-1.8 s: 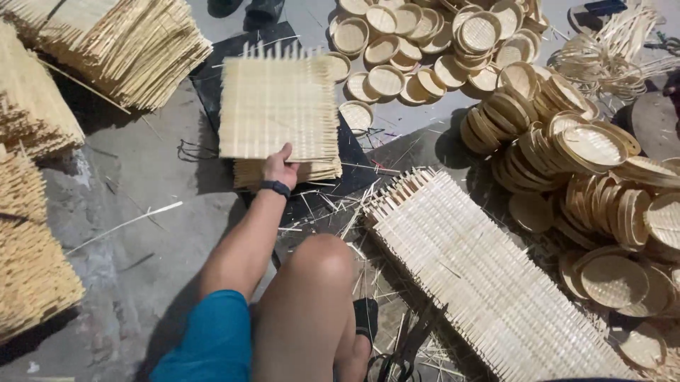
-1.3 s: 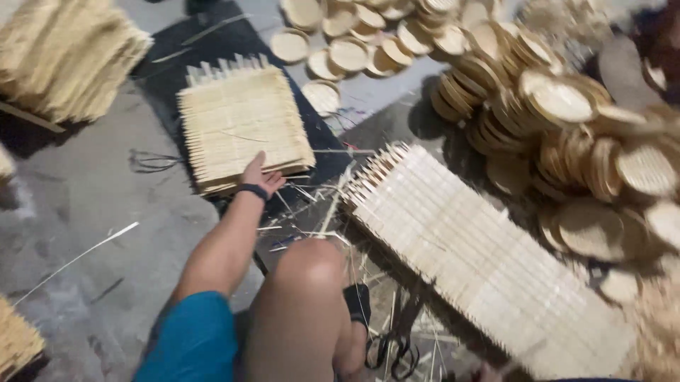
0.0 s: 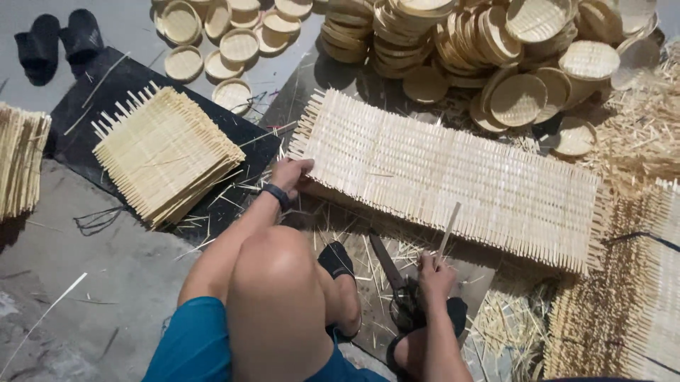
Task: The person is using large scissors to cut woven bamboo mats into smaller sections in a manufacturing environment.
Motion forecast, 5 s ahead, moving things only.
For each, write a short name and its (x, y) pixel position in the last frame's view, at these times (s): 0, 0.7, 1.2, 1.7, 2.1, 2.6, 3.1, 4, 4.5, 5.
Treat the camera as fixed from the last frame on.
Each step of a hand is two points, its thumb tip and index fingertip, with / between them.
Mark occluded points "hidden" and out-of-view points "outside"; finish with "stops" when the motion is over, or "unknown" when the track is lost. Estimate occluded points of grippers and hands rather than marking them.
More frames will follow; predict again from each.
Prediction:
large black scissors: (397, 286) (397, 286) (397, 286) (397, 286) (397, 286) (397, 286) (403, 291) (396, 228) stops
bamboo measuring stick: (447, 233) (448, 230) (442, 223) (407, 237) (331, 182) (321, 183) (348, 183) (352, 173) (357, 173) (346, 190)
woven bamboo mat: (446, 180) (450, 190) (445, 180) (430, 184) (425, 184) (428, 186) (440, 179) (458, 176) (455, 170) (441, 187)
left hand: (312, 164)/(308, 161) (372, 172)/(365, 151) (424, 171)/(408, 127) (329, 179)/(327, 182) (331, 188)/(333, 188) (334, 183)/(329, 182) (339, 179)/(337, 182) (341, 169)/(340, 169) (338, 170)/(346, 167) (372, 194)/(369, 197)
right hand: (424, 253)/(421, 264) (424, 249)/(414, 257) (416, 243)/(406, 250) (405, 235)/(407, 226) (356, 194)/(359, 188) (348, 191)/(351, 185) (406, 309)/(423, 291) (395, 233)/(381, 248) (388, 237)/(387, 251) (386, 235)/(385, 251)

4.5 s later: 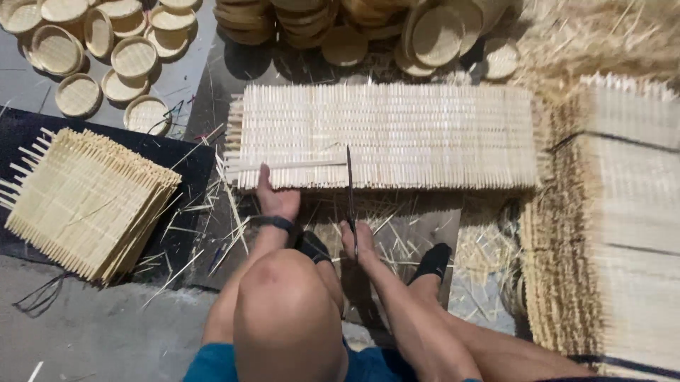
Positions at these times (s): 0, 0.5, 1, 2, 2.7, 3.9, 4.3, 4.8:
large black scissors: (352, 210) (353, 212) (353, 205) (365, 170) (364, 156) (361, 262) (345, 256) (318, 247)
bamboo measuring stick: (292, 166) (290, 185) (293, 182) (299, 179) (300, 188) (243, 189) (216, 207) (305, 163)
woven bamboo mat: (388, 136) (385, 155) (395, 147) (401, 145) (423, 151) (419, 155) stops
square woven bamboo piece: hidden hidden hidden hidden hidden (249, 140) (268, 161) (74, 196)
left hand: (270, 168)/(281, 162) (318, 182)/(317, 184) (318, 177)/(318, 181) (326, 178)/(327, 176) (323, 182)/(328, 179) (272, 212)/(274, 206) (253, 233)/(252, 220) (83, 251)/(74, 242)
right hand: (343, 221)/(347, 235) (340, 220)/(346, 235) (344, 212)/(348, 226) (363, 185)/(359, 200) (356, 161)/(352, 183) (362, 250)/(371, 244) (251, 249)/(250, 239) (317, 208)/(320, 200)

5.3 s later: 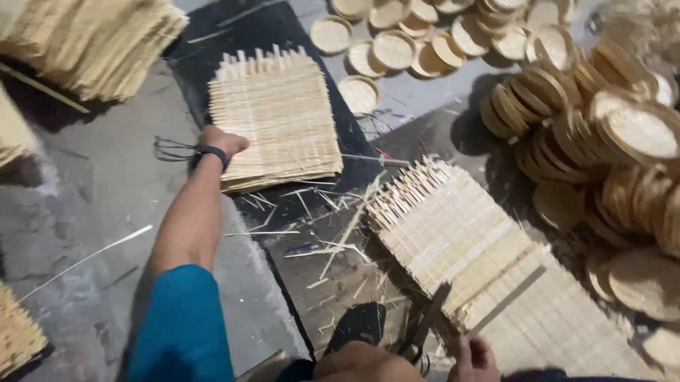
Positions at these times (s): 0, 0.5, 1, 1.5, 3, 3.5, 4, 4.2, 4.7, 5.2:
large black scissors: (423, 331) (423, 331) (423, 331) (423, 331) (399, 354) (412, 354) (421, 324) (422, 327) (423, 333) (432, 313)
bamboo measuring stick: (505, 303) (606, 356) outside (541, 329) (428, 246) (426, 243) (425, 244) (422, 250) (404, 246) (411, 247)
woven bamboo mat: (547, 329) (547, 329) (574, 356) (531, 310) (485, 273) (490, 271) (484, 266) (475, 275) (470, 283) (503, 291)
square woven bamboo piece: (276, 119) (262, 115) stops
left hand: (246, 145)/(223, 132) (468, 285)/(458, 255) (513, 316)/(508, 305) (427, 246)/(430, 226) (409, 221)/(413, 210) (410, 223)/(410, 211) (406, 226)/(409, 212) (401, 246)/(385, 220) (418, 278)/(415, 278) (421, 283)/(418, 282)
right hand: (462, 339)/(466, 335) outside outside outside outside/(404, 378) (414, 366)/(385, 363) (405, 329)/(393, 340) (403, 334)/(393, 344) (412, 332)/(398, 338) (415, 323)/(408, 329)

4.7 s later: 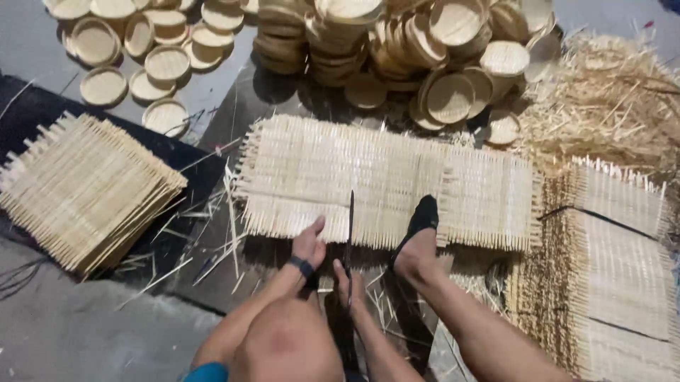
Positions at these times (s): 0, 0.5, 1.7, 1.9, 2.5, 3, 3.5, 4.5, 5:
large black scissors: (350, 249) (350, 230) (359, 201) (357, 196) (344, 240) (336, 238) stops
bamboo measuring stick: (295, 199) (297, 195) (296, 190) (294, 186) (262, 171) (335, 176) hidden hidden hidden
woven bamboo mat: (345, 186) (357, 172) (387, 182) (389, 174) (451, 205) (451, 205) (409, 186) (352, 159) (16, 187)
square woven bamboo piece: hidden hidden hidden hidden (278, 173) (354, 193) (423, 181) hidden hidden
left hand: (319, 214)/(322, 216) (321, 216)/(322, 217) (321, 219)/(326, 219) (322, 217)/(326, 217) (301, 217)/(307, 211) (335, 241)/(334, 229) (367, 256)/(364, 245) (331, 182)/(320, 168) (101, 196)/(103, 194)
right hand: (338, 255)/(337, 268) (339, 247)/(340, 256) (347, 216)/(348, 217) (346, 211)/(345, 214) (344, 264)/(363, 261) (367, 219)/(381, 207) (454, 224)/(454, 231) unknown

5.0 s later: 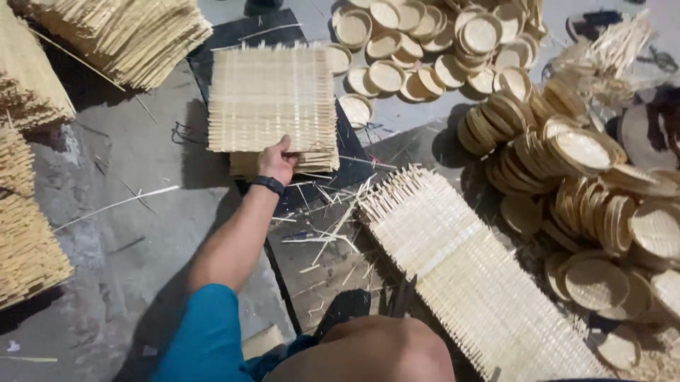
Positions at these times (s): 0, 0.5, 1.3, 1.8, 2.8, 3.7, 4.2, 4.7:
bamboo measuring stick: hidden hidden outside (403, 302) (473, 366) (460, 368) (472, 371) (467, 375)
woven bamboo mat: (272, 99) (281, 113) (277, 130) stops
woven bamboo mat: (478, 281) (478, 281) (508, 334) (499, 320) (493, 307) (510, 315) (491, 310) (486, 309)
left hand: (289, 136)/(288, 135) (299, 141)/(300, 148) (392, 239)/(379, 214) (384, 245)/(373, 229) (395, 238)/(384, 220) (438, 258)/(428, 262) (396, 239)/(384, 231) (398, 243)/(381, 223)

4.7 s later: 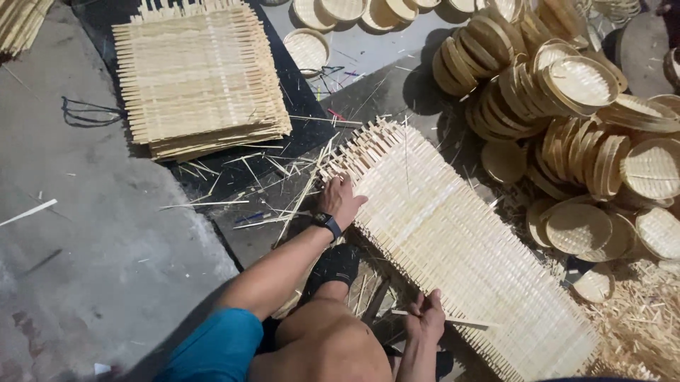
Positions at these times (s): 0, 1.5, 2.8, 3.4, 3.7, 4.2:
large black scissors: (374, 306) (374, 306) (374, 306) (358, 318) (359, 342) (401, 329)
bamboo measuring stick: (442, 319) (436, 313) (366, 197) (371, 207) (376, 209) (397, 204)
woven bamboo mat: (462, 255) (461, 254) (464, 258) (448, 247) (459, 260) (483, 263)
left hand: (365, 197)/(346, 176) (353, 204)/(338, 192) (369, 205)/(370, 197) (368, 199)/(362, 190) (375, 201)/(372, 198) (389, 196)/(388, 190)
right hand: (439, 291)/(433, 292) (435, 287)/(431, 292) (392, 227)/(393, 218) (343, 328)/(354, 328) (341, 356)/(357, 353) (381, 323)/(361, 319)

